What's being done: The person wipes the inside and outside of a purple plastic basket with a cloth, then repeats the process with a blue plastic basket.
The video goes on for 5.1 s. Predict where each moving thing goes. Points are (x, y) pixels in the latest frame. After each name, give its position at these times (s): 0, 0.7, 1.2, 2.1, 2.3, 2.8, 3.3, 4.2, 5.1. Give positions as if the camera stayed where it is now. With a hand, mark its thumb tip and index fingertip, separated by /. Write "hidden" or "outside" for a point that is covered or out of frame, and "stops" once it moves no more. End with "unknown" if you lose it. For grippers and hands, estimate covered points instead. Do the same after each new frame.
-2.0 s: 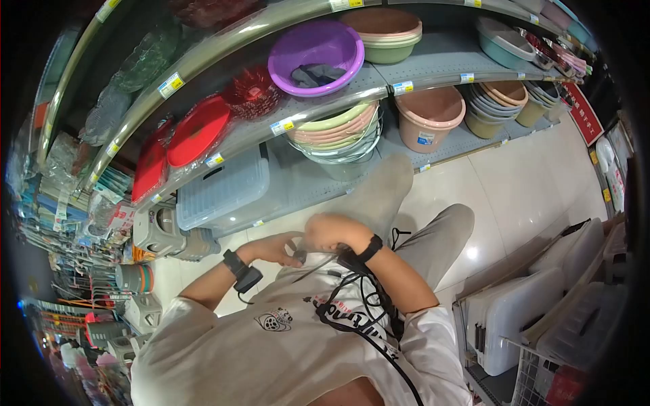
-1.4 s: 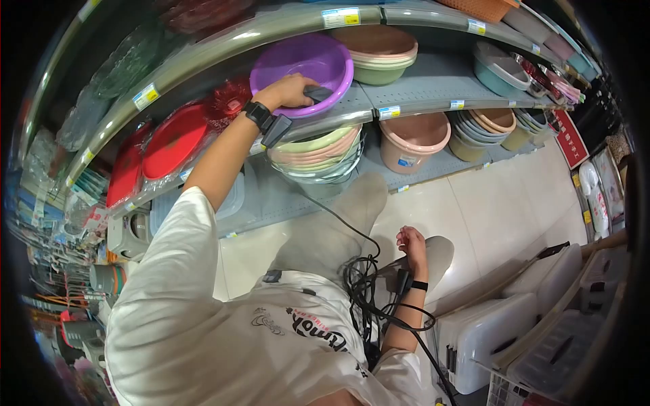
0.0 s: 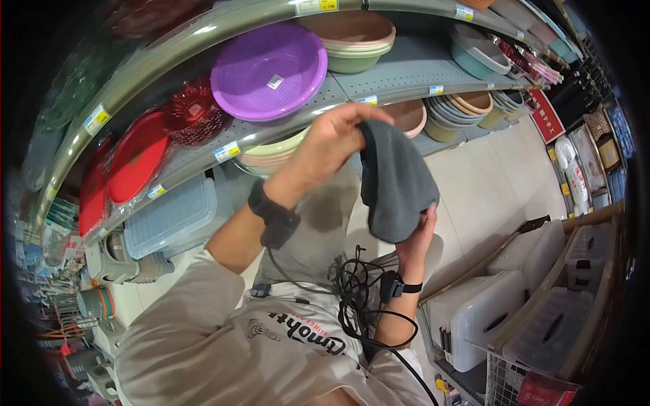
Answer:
dark gray cloth: (396, 181) (385, 202) (373, 218) (386, 211) (389, 217) (401, 241) (400, 225) (383, 210) (394, 206)
left hand: (371, 131)/(384, 122) (338, 147)/(345, 140) (354, 169)/(362, 158) (340, 169)/(357, 178) (342, 165)/(357, 179) (360, 193)/(369, 189) (350, 186)/(363, 179) (351, 166)/(349, 167) (399, 209)/(401, 200)
right hand: (437, 202)/(417, 184) (428, 241)/(426, 230) (411, 237)/(400, 254) (434, 249)/(443, 235) (442, 249)/(447, 239) (437, 261)/(448, 235) (440, 259)/(445, 247) (444, 244)/(447, 247) (431, 217)/(426, 202)

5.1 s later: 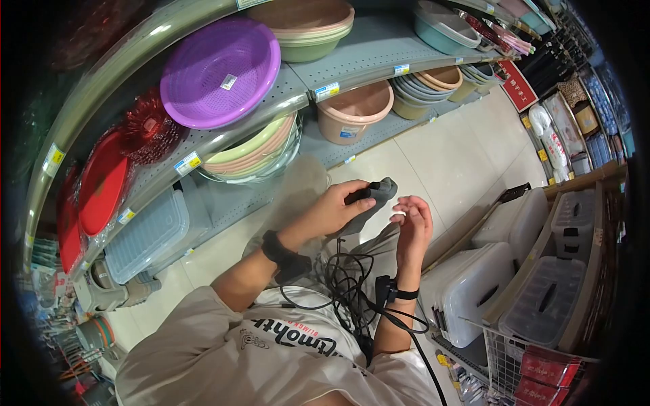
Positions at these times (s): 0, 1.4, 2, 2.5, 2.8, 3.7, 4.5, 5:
dark gray cloth: (368, 201) (390, 208) (369, 215) (406, 218) (405, 226) (453, 239) (336, 251) (382, 222)
purple plastic basket: (220, 73) (220, 73) (220, 73) (220, 73) (220, 73) (348, 228) (361, 240) (374, 245)
left hand: (373, 205)/(374, 194) (353, 204)/(363, 177) (332, 204)/(351, 200) (193, 126)/(185, 126) (211, 112)/(206, 108) (320, 203)/(325, 176) (338, 203)/(352, 181) (356, 210)/(370, 193)
right hand: (408, 207)/(401, 192) (406, 227)/(414, 205) (389, 223)/(389, 210) (425, 224)/(416, 211) (422, 231)/(415, 219) (467, 254)/(466, 237) (330, 260)/(331, 245) (374, 225)/(376, 217)

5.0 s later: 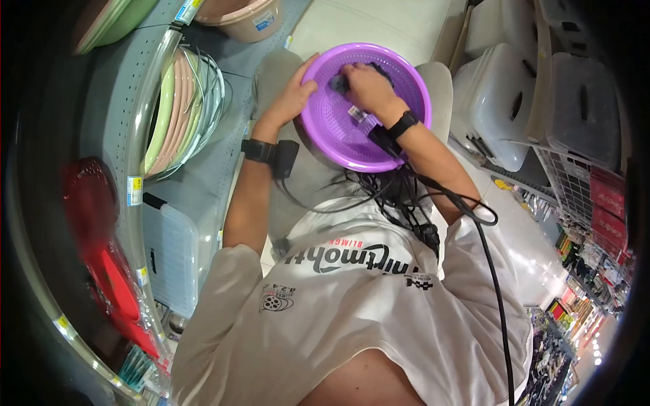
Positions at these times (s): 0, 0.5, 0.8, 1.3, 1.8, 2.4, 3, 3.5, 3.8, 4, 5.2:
dark gray cloth: (357, 77) (351, 141) (333, 137) (364, 142) (438, 62) (397, 71) (396, 77) (401, 88) (404, 94) (404, 96) (384, 64)
purple plastic basket: (365, 107) (356, 105) stops
left hand: (317, 84)/(319, 56) (305, 86)/(306, 57) (302, 85)/(305, 58) (301, 86)/(303, 58) (302, 85)/(304, 58) (301, 86)/(304, 58) (300, 86)/(302, 58) (299, 86)/(301, 59) (300, 86)/(301, 58) (300, 87)/(301, 58) (299, 92)/(303, 58)
right hand: (350, 85)/(347, 75) (356, 145)/(350, 134) (337, 144)/(330, 129) (380, 160)/(364, 146) (448, 77)/(450, 55) (394, 85)/(404, 60) (398, 87)/(410, 57) (404, 94)/(416, 67) (406, 101)/(421, 75) (407, 104)/(422, 78) (389, 70)/(390, 42)

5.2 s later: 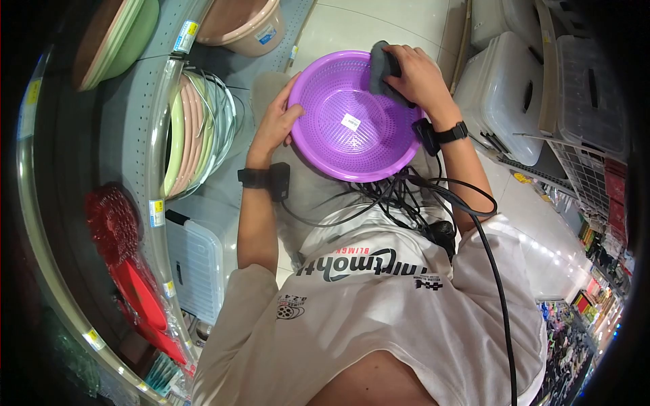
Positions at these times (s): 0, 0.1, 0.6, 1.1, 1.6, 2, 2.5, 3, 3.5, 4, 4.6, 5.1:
dark gray cloth: (384, 72) (377, 67) (350, 60) (350, 61) (362, 62) (367, 65) (365, 65) (372, 55) (347, 102) (342, 149) (341, 157) (338, 164)
left hand: (302, 111)/(302, 75) (302, 110)/(302, 75) (302, 109)/(301, 75) (303, 109)/(302, 75) (303, 109)/(302, 75) (303, 108)/(303, 76) (302, 107)/(303, 76) (302, 107)/(302, 75) (303, 110)/(302, 77) (302, 107)/(300, 77) (303, 102)/(301, 76) (291, 90)/(298, 71)
right hand: (390, 77)/(387, 49) (384, 72)/(377, 44) (362, 65)/(346, 40) (364, 66)/(348, 41) (370, 74)/(363, 42) (371, 94)/(371, 42) (377, 76)/(371, 42) (374, 74)/(373, 47) (349, 122)/(344, 115) (351, 162)/(348, 150) (358, 172)/(347, 159) (351, 170)/(336, 159)

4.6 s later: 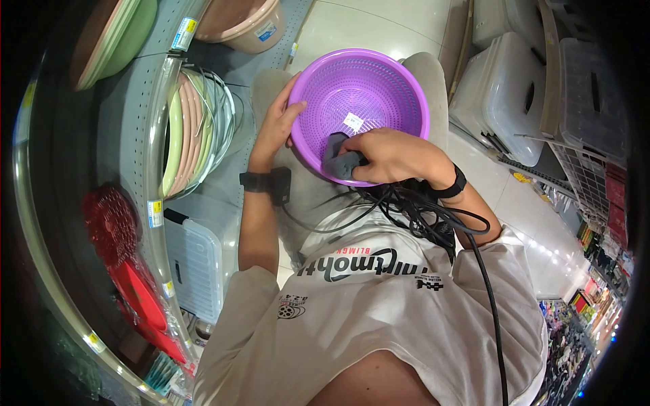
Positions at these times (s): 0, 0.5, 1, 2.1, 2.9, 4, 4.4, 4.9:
dark gray cloth: (343, 158) (340, 165) (328, 112) (380, 136) (361, 132) (322, 111) (342, 95) (365, 108)
left hand: (304, 101)/(302, 74) (292, 89)/(299, 70) stops
right hand: (360, 174)/(349, 160) (353, 172)/(338, 161) (343, 131)/(329, 114) (393, 140)/(378, 126) (373, 150)/(370, 143) (331, 113)/(326, 107) (347, 97)/(342, 90) (374, 106)/(371, 104)

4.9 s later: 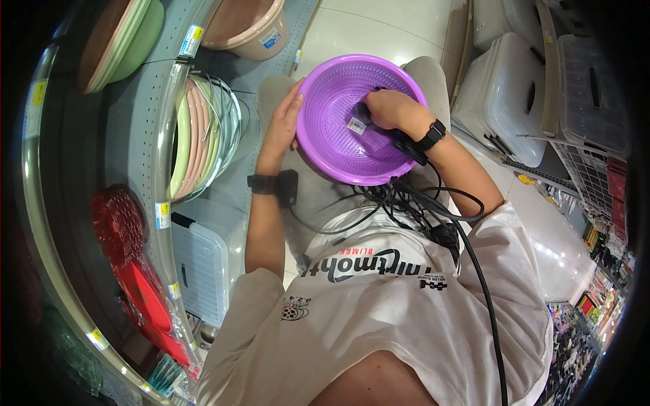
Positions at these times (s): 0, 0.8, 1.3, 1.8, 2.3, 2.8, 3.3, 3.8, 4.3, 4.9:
dark gray cloth: (368, 112) (366, 160) (399, 108) (412, 79) (413, 80) (416, 86) (418, 97) (419, 107) (418, 116) (414, 127)
right hand: (376, 110)/(373, 108) (380, 166)/(367, 157) (415, 115)/(403, 98) (422, 105)/(412, 85) (421, 107)/(413, 87) (422, 115)/(416, 95) (422, 127)/(419, 107) (420, 136)/(419, 118) (416, 144)/(416, 127) (411, 155)/(411, 139)

